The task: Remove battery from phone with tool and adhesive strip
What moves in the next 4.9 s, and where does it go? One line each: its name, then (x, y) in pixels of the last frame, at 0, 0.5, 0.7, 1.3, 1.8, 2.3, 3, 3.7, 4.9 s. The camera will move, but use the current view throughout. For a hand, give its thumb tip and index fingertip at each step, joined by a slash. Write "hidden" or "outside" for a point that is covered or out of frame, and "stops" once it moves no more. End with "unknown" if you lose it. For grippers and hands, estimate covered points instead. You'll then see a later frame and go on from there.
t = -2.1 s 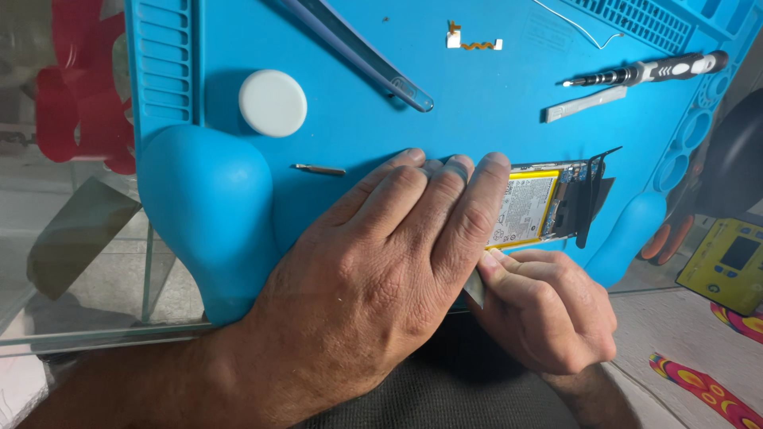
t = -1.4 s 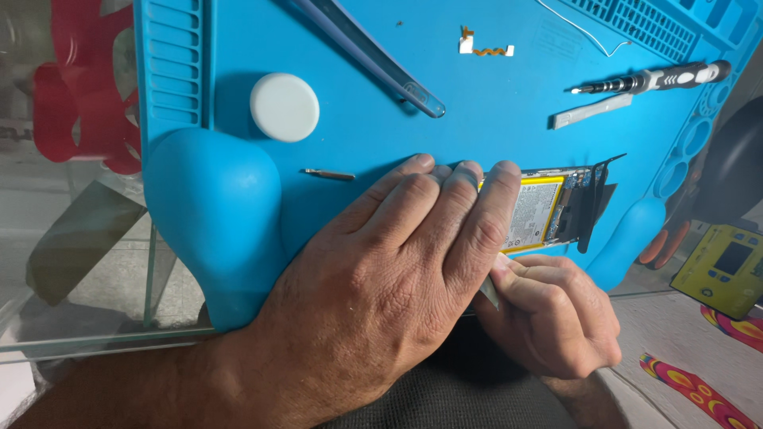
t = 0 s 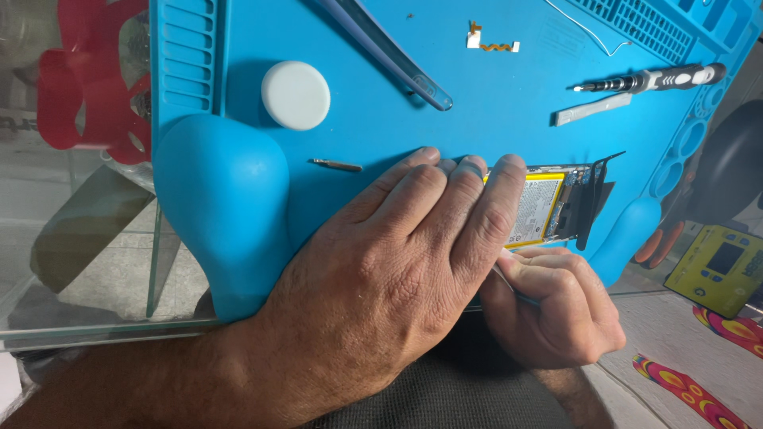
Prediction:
opened smartphone with yellow-edged battery: (520, 210) (520, 209) (521, 209) (526, 200) (523, 199) (523, 201) (527, 209) (537, 213) (569, 229)
thin grey translucent plastic strip: (500, 274) (499, 274) (488, 287) (496, 289) (504, 283) (504, 274) (498, 282) (615, 325) (591, 278)
left hand: (492, 241)/(516, 165) (503, 244)/(517, 164) (498, 241)/(518, 163) (499, 228)/(520, 164) (499, 227)/(519, 162) (495, 232)/(518, 163) (495, 240)/(531, 158) (482, 238)/(540, 161) (471, 280)/(527, 144)
right hand: (483, 255)/(506, 272) (479, 258)/(506, 270) (491, 259)/(501, 263) (484, 267)/(505, 262) (482, 266)/(509, 265) (493, 253)/(507, 264) (499, 263)/(508, 260) (581, 284)/(604, 300) (609, 274)/(607, 278)

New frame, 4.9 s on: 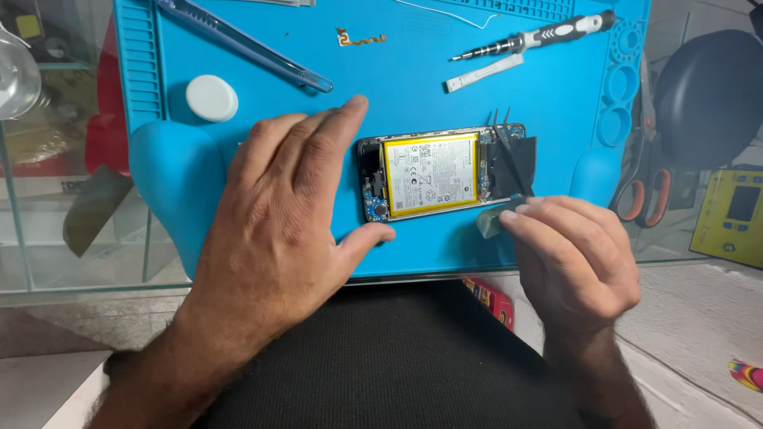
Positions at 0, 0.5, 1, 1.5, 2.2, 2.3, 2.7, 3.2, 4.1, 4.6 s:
opened smartphone with yellow-edged battery: (441, 173) (411, 169) (412, 167) (415, 170) (417, 171) (418, 171) (422, 174) (426, 175) stops
thin grey translucent plastic strip: (496, 220) (448, 200) (439, 195) (432, 194) (425, 196) (423, 195) (421, 195) (407, 197) (393, 201) (394, 207)
left hand: (391, 239)/(357, 106) (378, 205)/(371, 122) (373, 185)/(368, 126) (374, 189)/(370, 127) (369, 180)/(372, 128) (370, 181)/(372, 128) (378, 189)/(374, 130) (374, 184)/(375, 129) (372, 181)/(372, 129) (365, 174)/(367, 127)
right hand: (510, 213)/(509, 218) (489, 207)/(480, 216) (478, 204)/(477, 212) (470, 201)/(469, 211) (461, 207)/(458, 215) (461, 206)/(456, 214) (457, 206)/(454, 214) (446, 218)/(442, 215) (433, 229)/(428, 220) (426, 232)/(430, 225)

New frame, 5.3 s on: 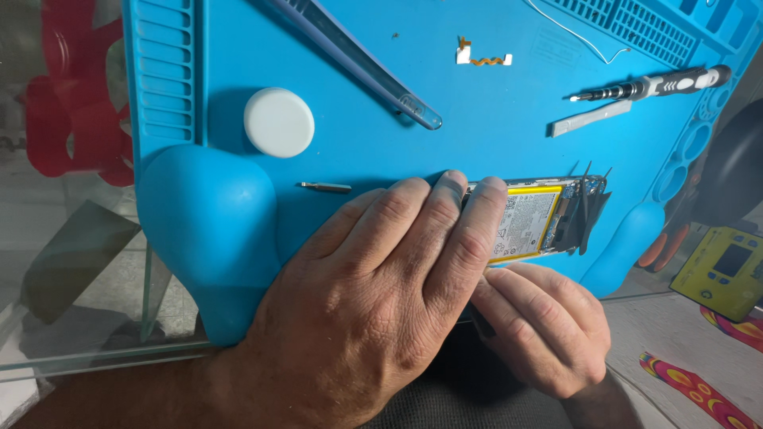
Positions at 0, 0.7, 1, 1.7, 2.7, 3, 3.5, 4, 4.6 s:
thin grey translucent plastic strip: (482, 319) (482, 319) (490, 317) (476, 279) (477, 311) stops
thin grey translucent plastic strip: hidden hidden hidden hidden hidden hidden outside (508, 301) (485, 277)
left hand: (479, 248)/(496, 189) (479, 245)/(497, 186) (481, 245)/(495, 185) (501, 303)/(469, 302) outside outside/(75, 397) outside (500, 358)/(489, 342) (487, 341)/(470, 333)
right hand: (485, 310)/(476, 284) (478, 311)/(475, 281) (461, 295)/(480, 283) (497, 304)/(490, 288) (538, 232)/(521, 208) (493, 370)/(462, 359) outside (534, 302)/(536, 312) (517, 286)/(501, 281)

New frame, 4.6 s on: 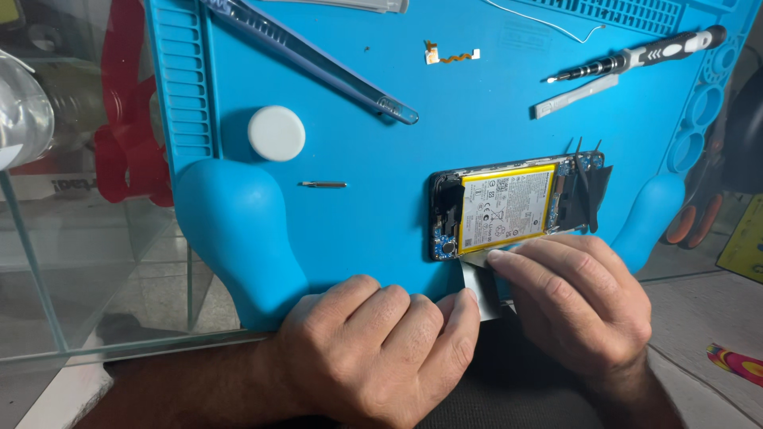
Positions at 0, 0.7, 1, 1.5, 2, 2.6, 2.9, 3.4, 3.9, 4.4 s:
opened smartphone with yellow-edged battery: (516, 207) (503, 208) stops
thin grey translucent plastic strip: (479, 257) (465, 258) (465, 258) (462, 258) (550, 295) (491, 281) (488, 277) (503, 282) (486, 292) (485, 294)
left hand: (470, 307)/(459, 305) (440, 237)/(449, 174) (438, 231)/(449, 175) (433, 231)/(444, 174) (439, 231)/(449, 176) (438, 232)/(449, 177) (439, 234)/(451, 176) (449, 241)/(451, 177) stops
right hand: (509, 263)/(495, 260) (493, 268)/(486, 257) (493, 263)/(486, 257) (491, 259)/(485, 257) (545, 275)/(562, 270) (494, 271)/(498, 264) (487, 273)/(487, 264) (471, 252)/(473, 251) (465, 264)/(469, 251) (469, 267)/(469, 254)

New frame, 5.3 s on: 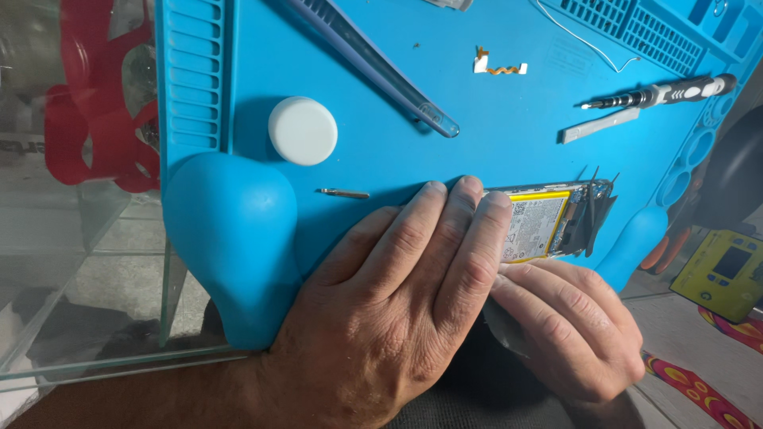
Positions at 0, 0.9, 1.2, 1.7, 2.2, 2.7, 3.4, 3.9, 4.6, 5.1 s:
opened smartphone with yellow-edged battery: (523, 228) (524, 226) (523, 226) (526, 226) (528, 223) (526, 224) (531, 226) (531, 223) (540, 223) (540, 223)
thin grey translucent plastic strip: (501, 324) (500, 325) (496, 326) (496, 326) (491, 327) (503, 320) (505, 316) (528, 336) (557, 362) (573, 425)
thin grey translucent plastic strip: (507, 325) (506, 328) (503, 331) (502, 329) (496, 328) (499, 322) (510, 320) (538, 293) (534, 341) (520, 339)
left hand: (499, 264)/(501, 203) (499, 262)/(503, 203) (502, 260)/(503, 202) (502, 263)/(504, 199) (501, 268)/(510, 203) (497, 263)/(512, 204) (508, 265)/(513, 200) (510, 260)/(514, 199) (534, 314)/(569, 270) (524, 383)/(516, 388)
right hand: (501, 306)/(495, 282) (507, 295)/(495, 279) (505, 299)/(494, 280) (508, 290)/(493, 280) (511, 288)/(493, 278) (512, 286)/(501, 275) (499, 294)/(497, 276) (487, 270)/(509, 288) (529, 330)/(537, 323) (511, 364)/(522, 353)

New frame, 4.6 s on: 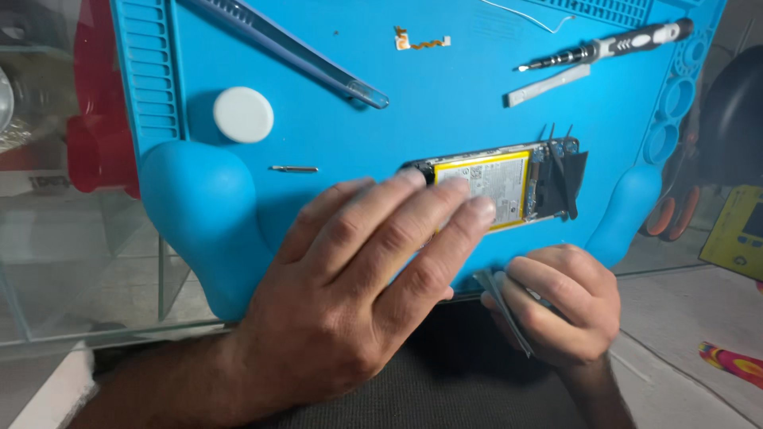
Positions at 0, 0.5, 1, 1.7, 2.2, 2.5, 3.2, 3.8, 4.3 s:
thin grey translucent plastic strip: (503, 312) (489, 336) (428, 257) (422, 304) (591, 329) (518, 256) (504, 233) (493, 230) (482, 232)
thin grey translucent plastic strip: (510, 310) (495, 309) (652, 186) (637, 131) stops
left hand: (454, 258)/(475, 211) (471, 335)/(458, 336) (387, 276)/(393, 269) (402, 324)/(393, 326) (479, 367)/(459, 361) (426, 276)/(415, 190) (427, 210)/(434, 152) stops
right hand: (488, 292)/(502, 287) (473, 326)/(482, 314) (647, 198)/(676, 208) (645, 237)/(658, 221) (562, 309)/(572, 314) (547, 247)/(539, 257) (529, 218)/(520, 229) (518, 223)/(505, 233) (504, 230)/(497, 233)

